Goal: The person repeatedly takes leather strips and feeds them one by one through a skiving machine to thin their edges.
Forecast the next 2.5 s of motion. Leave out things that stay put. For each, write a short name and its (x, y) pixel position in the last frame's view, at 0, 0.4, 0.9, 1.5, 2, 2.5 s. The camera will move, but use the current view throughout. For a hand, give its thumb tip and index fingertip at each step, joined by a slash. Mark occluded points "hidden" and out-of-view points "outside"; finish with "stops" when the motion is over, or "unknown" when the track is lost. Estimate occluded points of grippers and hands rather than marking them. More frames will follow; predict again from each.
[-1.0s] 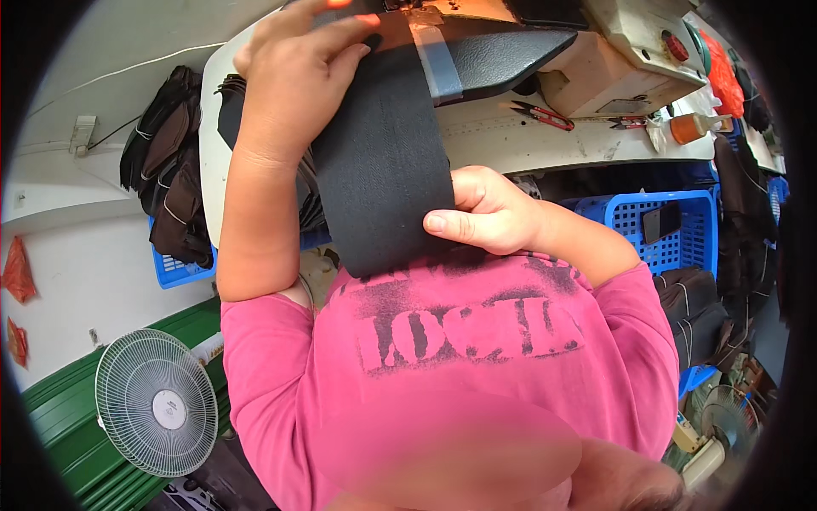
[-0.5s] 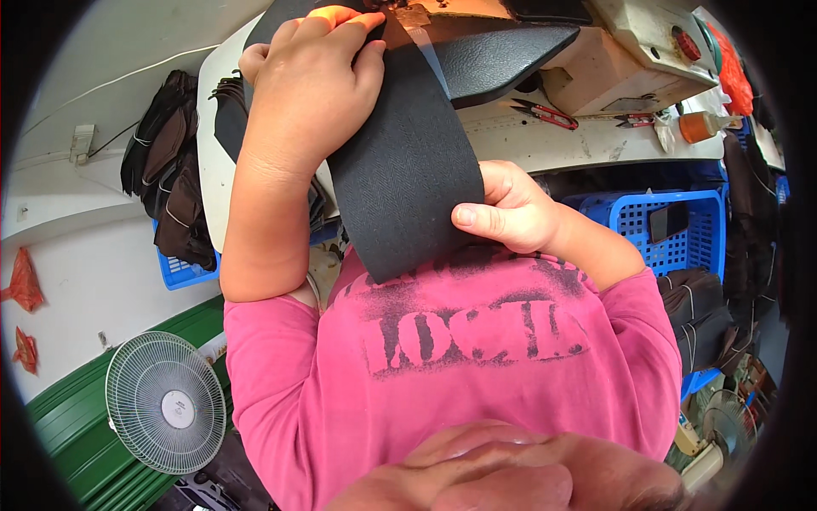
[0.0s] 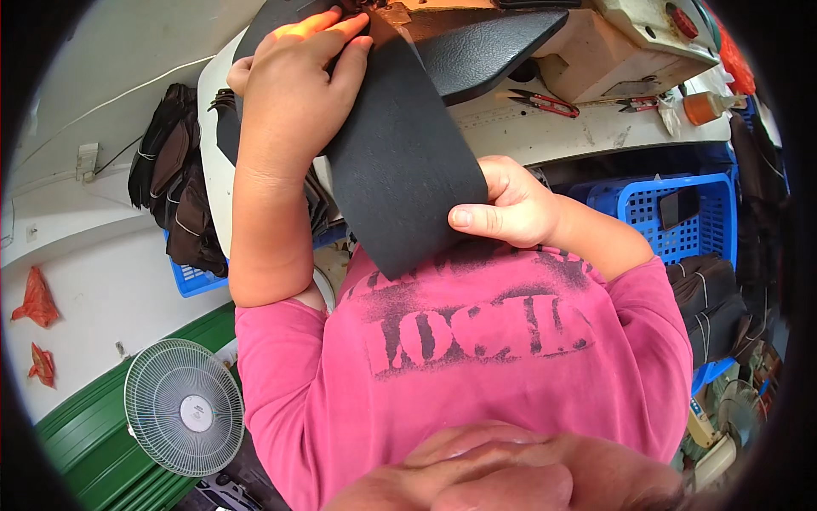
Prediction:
black leather strip: (389, 132) (390, 117) (379, 93) (332, 52) (283, 42) (314, 111)
left hand: (361, 43)/(357, 22) (360, 50)/(357, 28) (363, 53)/(355, 33) (363, 74)/(328, 25) (315, 11)/outside (338, 186)/(320, 125)
right hand: (452, 221)/(413, 209) (459, 190)/(414, 181) (456, 157)/(417, 159) (431, 140)/(398, 160) (436, 146)/(406, 155) (378, 174)/(351, 165)

